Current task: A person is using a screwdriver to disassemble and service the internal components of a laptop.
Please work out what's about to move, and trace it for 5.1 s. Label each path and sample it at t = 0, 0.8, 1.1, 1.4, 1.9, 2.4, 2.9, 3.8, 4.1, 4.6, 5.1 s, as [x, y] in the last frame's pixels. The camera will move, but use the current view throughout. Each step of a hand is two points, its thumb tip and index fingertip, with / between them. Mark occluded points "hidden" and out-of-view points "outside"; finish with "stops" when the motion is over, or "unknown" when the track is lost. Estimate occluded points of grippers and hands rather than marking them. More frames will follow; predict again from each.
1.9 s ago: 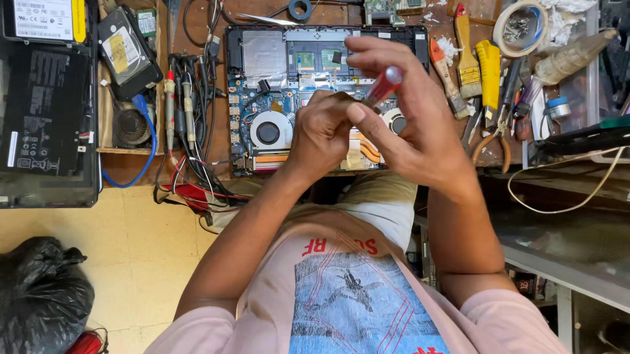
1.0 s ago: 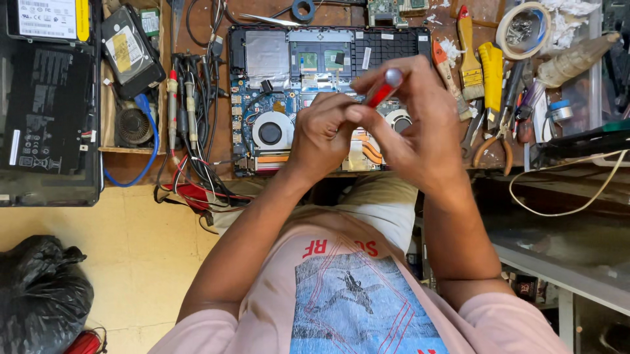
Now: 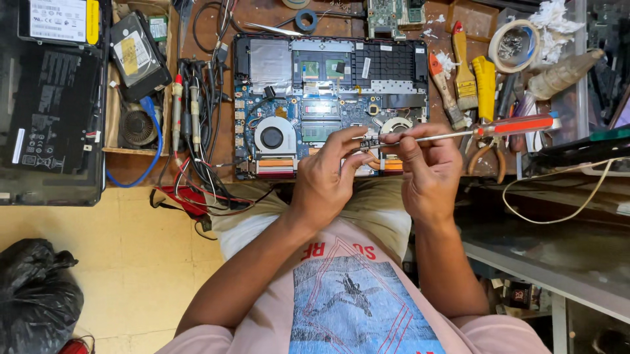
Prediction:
red-handled screwdriver: [487, 131] [488, 155] [483, 166] [500, 171] [511, 170] [510, 164] [448, 142] [416, 141] [416, 137] [421, 136] [411, 141]
left hand: [365, 155]/[364, 128] [353, 147]/[359, 146] [348, 143]/[354, 147] [340, 131]/[350, 140] [359, 142]/[365, 137] [343, 139]/[340, 111] [344, 155]/[354, 132] [390, 173]/[403, 135] [364, 164]/[400, 151] [388, 163]/[399, 133] [390, 153]/[390, 147]
right hand: [407, 137]/[409, 135] [401, 146]/[405, 148] [398, 149]/[403, 150] [414, 148]/[418, 152] [421, 148]/[426, 153] [413, 146]/[418, 147] [385, 155]/[385, 153] [387, 152]/[431, 135] [408, 150]/[404, 114] [395, 146]/[415, 123] [385, 160]/[423, 140]

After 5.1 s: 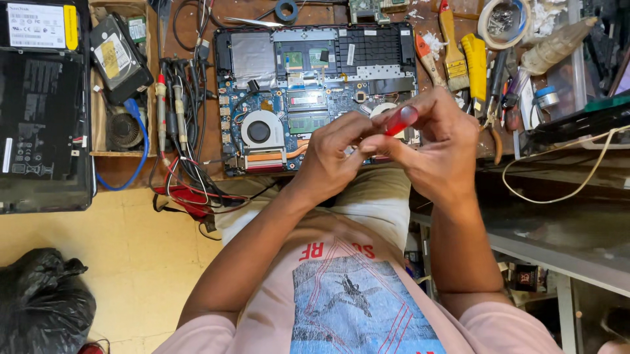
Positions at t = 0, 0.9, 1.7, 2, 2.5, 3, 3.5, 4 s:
red-handled screwdriver: [394, 125] [408, 121] [458, 121] [459, 118] [461, 139] [460, 153] [483, 147] [489, 152]
left hand: [376, 139]/[376, 133] [371, 139]/[383, 139] [345, 145]/[335, 120] [343, 143]/[335, 128] [338, 140]/[335, 133] [332, 134]/[336, 130] [333, 122]/[338, 123] [338, 127]/[342, 125]
right hand: [366, 145]/[404, 122] [388, 128]/[390, 114] [376, 127]/[373, 124] [379, 128]/[378, 124] [368, 134]/[370, 134] [370, 134]/[370, 134] [398, 129]/[398, 129] [397, 131]/[398, 130]

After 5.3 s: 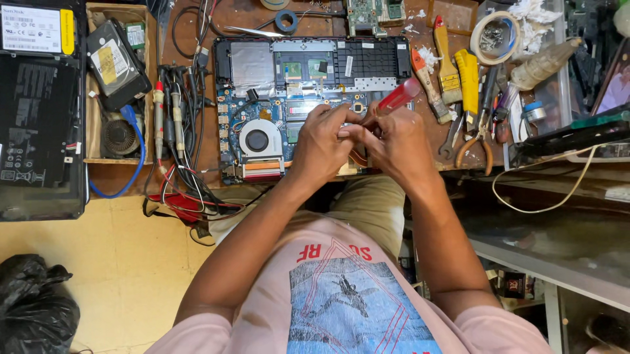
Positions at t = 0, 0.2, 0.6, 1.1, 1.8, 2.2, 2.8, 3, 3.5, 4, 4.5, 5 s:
red-handled screwdriver: [392, 101] [378, 82] [404, 99] [393, 96] [387, 86] [392, 86] [392, 87] [398, 87] [402, 93] [447, 89] [447, 97] [450, 110]
left hand: [350, 134]/[359, 121] [355, 126]/[359, 126] [388, 139]/[389, 114] [371, 118]/[380, 110] [350, 125]/[366, 130] [353, 120]/[363, 126] [347, 126]/[371, 125] [357, 126]/[377, 112] [347, 134]/[378, 123] [350, 137]/[355, 118] [347, 143]/[333, 114] [326, 138]/[330, 124]
right hand: [356, 127]/[367, 130] [355, 124]/[369, 107] [367, 97]/[416, 95] [360, 105]/[405, 93] [384, 96]/[376, 57] [371, 113]/[379, 54] [381, 101]/[383, 50] [367, 87]/[414, 88] [374, 99]/[408, 92] [422, 85]/[429, 76] [384, 115]/[388, 107] [383, 120]/[391, 116]

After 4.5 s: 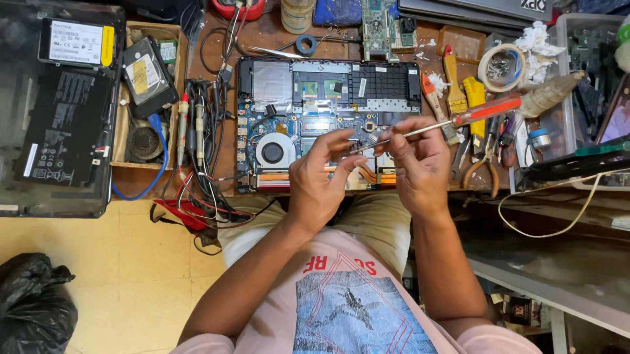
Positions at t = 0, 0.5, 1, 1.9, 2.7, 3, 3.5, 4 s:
red-handled screwdriver: [458, 120] [460, 132] [455, 133] [475, 147] [474, 148] [427, 149] [399, 155] [385, 142]
left hand: [361, 158]/[349, 130] [342, 152]/[347, 140] [351, 156]/[349, 149] [334, 155]/[338, 154] [341, 167]/[346, 153] [321, 164]/[326, 144] [345, 176]/[349, 159] [333, 179]/[374, 156]
right hand: [397, 134]/[401, 127] [396, 139]/[403, 135] [395, 140]/[402, 137] [410, 145]/[417, 145] [392, 155]/[400, 155] [369, 166]/[371, 166] [360, 173]/[360, 171] [374, 171]/[368, 120]

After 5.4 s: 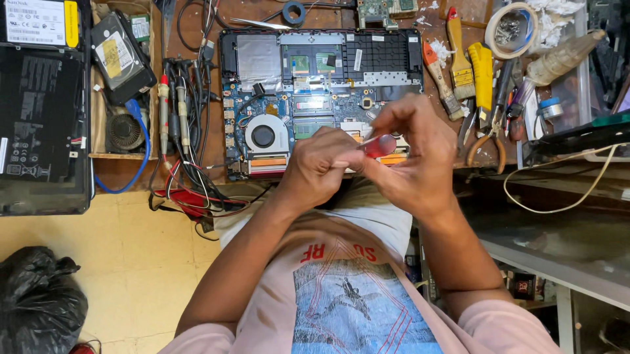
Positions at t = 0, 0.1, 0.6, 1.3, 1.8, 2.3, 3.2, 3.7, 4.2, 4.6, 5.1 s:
red-handled screwdriver: [374, 148] [377, 143] [381, 145] [379, 147] [396, 140] [452, 123] [451, 201] [453, 188] [455, 174] [453, 174] [453, 179]
left hand: [351, 151]/[361, 162] [355, 155]/[360, 163] [339, 154]/[354, 159] [355, 159]/[364, 163] [359, 144]/[360, 167] [344, 165]/[346, 144] [335, 167]/[340, 154] [327, 167]/[341, 168] [330, 165]/[336, 169] [329, 152]/[333, 154] [329, 152]/[336, 150]
right hand: [343, 158]/[381, 125] [342, 159]/[344, 113] [346, 156]/[387, 148] [356, 169]/[361, 148] [388, 139]/[372, 139] [444, 124]/[423, 105] [367, 165]/[360, 177] [371, 164]/[364, 178] [374, 162]/[372, 169] [372, 159]/[371, 165] [367, 163]/[367, 169]

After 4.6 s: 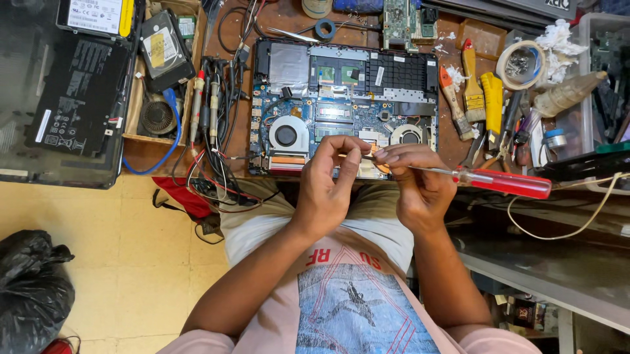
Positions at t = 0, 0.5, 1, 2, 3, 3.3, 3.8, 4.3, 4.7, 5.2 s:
red-handled screwdriver: [468, 178] [467, 182] [456, 190] [461, 188] [471, 177] [463, 165] [408, 137] [386, 151] [381, 140] [380, 137]
left hand: [352, 150]/[355, 153] [351, 151]/[357, 151] [354, 154]/[351, 154] [348, 157]/[352, 160] [329, 145]/[335, 153] [325, 148]/[330, 149] [322, 171]/[327, 163] [351, 173]/[346, 153] [328, 170]/[360, 162] [343, 156]/[363, 152]
right hand: [392, 159]/[390, 165] [388, 163]/[386, 168] [380, 165]/[375, 173] [385, 165]/[380, 172] [397, 161]/[394, 165] [385, 157]/[385, 158] [360, 155]/[359, 160] [348, 161]/[356, 160] [377, 154]/[370, 103] [358, 148]/[354, 131]

